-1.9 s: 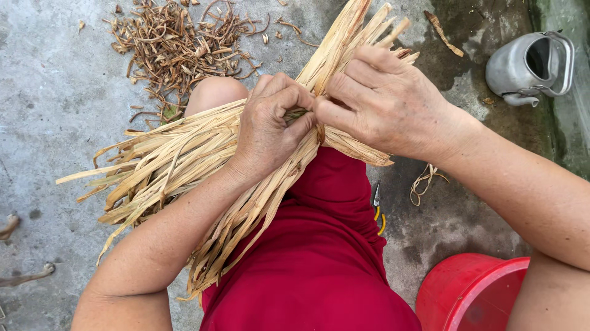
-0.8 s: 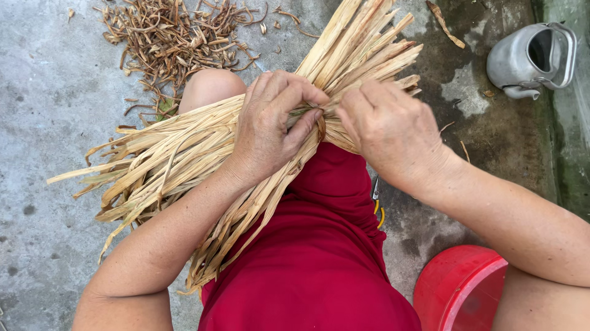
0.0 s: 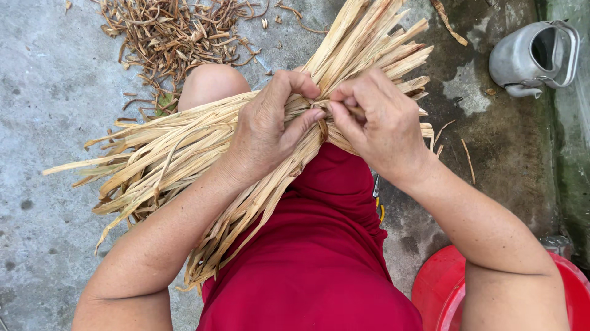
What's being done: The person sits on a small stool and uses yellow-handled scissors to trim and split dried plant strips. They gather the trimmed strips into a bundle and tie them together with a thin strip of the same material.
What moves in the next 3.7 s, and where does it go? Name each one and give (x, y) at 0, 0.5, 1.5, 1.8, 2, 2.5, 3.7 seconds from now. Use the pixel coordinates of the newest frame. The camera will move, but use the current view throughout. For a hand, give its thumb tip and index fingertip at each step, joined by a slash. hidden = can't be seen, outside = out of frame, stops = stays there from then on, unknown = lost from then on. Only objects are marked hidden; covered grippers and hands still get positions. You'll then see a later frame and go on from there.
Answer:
bundle of dried plant strips: (238, 143) (238, 142) (229, 145) (231, 143) (234, 143) (233, 144) (267, 136)
left hand: (321, 117)/(309, 94) (311, 114)/(308, 107) (307, 125)/(302, 115) (308, 125)/(305, 114) (307, 128)/(307, 116) (309, 137)/(300, 122) (150, 123)/(125, 89)
right hand: (332, 104)/(339, 97) (321, 127)/(334, 111) (328, 121)/(329, 108) (326, 117)/(332, 109) (320, 127)/(330, 119) (322, 128)/(324, 125) (426, 112)/(427, 106)

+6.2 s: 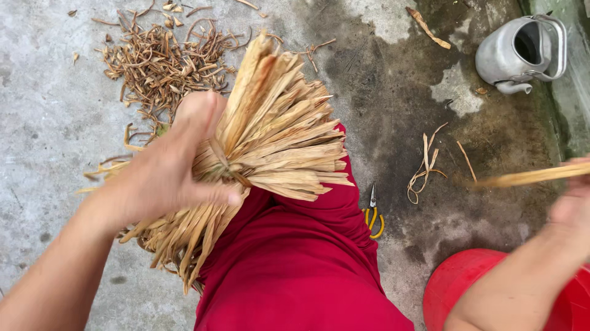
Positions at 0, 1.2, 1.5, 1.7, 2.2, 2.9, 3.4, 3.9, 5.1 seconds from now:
bundle of dried plant strips: (235, 161) outside (264, 69) (257, 113) (260, 137) (267, 129) (268, 136) (265, 142) (259, 129)
single dried tying strip: (535, 176) (332, 143) (353, 180) (351, 185) (352, 187) (342, 173) hidden hidden (379, 186)
left hand: (235, 200)/(205, 89) (197, 47)/outside (261, 134)/outside (250, 176)/(184, 63) (265, 200)/(177, 108) (269, 200)/(215, 69) (273, 169)/(247, 94) (275, 196)/(232, 73) (277, 144)/(255, 101)
right hand: outside/(570, 149) outside (290, 111)/(282, 55) (288, 149)/(276, 100) (292, 163)/(284, 115) (299, 187)/(289, 63) (279, 183)/(269, 103) (277, 180)/(267, 119) (339, 171)/(328, 111)

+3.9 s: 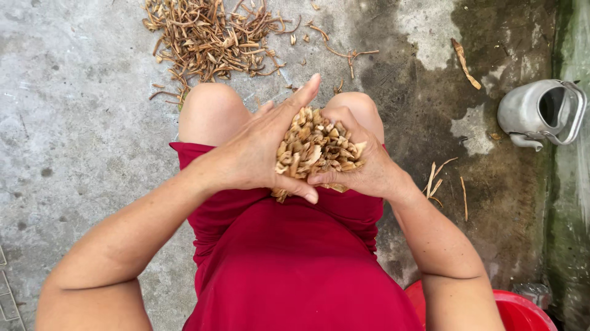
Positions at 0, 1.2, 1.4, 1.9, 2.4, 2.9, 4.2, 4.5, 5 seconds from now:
bundle of dried plant strips: (315, 147) (311, 132) (314, 136) (313, 139) (313, 138) (318, 133) (317, 127) (316, 118) (317, 120)
single dried tying strip: hidden (398, 208) (378, 196) (414, 159) (267, 89) (284, 95) (277, 135) (278, 159) (280, 151)
left hand: (313, 198)/(311, 80) (323, 150)/(314, 106) (324, 164)/(322, 99) (325, 171)/(317, 91) (314, 169)/(276, 68) (314, 173)/(301, 82) (297, 171)/(278, 154) (283, 171)/(282, 153) (276, 147)/(280, 149)
right hand: (315, 183)/(318, 123) (365, 185)/(368, 126) (333, 167)/(333, 115) (378, 104)/(371, 57) (257, 68)/(223, 27) (359, 110)/(353, 100) (318, 191)/(312, 172) (294, 160)/(301, 150) (294, 183)/(283, 174)

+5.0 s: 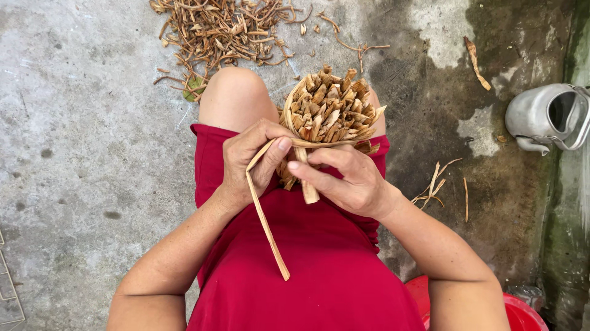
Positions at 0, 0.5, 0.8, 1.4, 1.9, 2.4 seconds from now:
bundle of dried plant strips: (330, 112) (329, 133) (328, 131) (316, 149) (319, 159) (329, 169)
single dried tying strip: (290, 143) (298, 157) (278, 150) (327, 174) (330, 189) (330, 151)
left hand: (287, 139)/(290, 141) (279, 154)/(282, 153) (241, 129)/(260, 150) (275, 182)/(252, 209) (265, 199)/(237, 223) (334, 72)/(335, 103)
right hand: (304, 176)/(294, 166) (352, 197)/(350, 200) (332, 237)/(326, 228) (372, 256)/(388, 257) (410, 250)/(418, 262) (439, 199)/(415, 219)

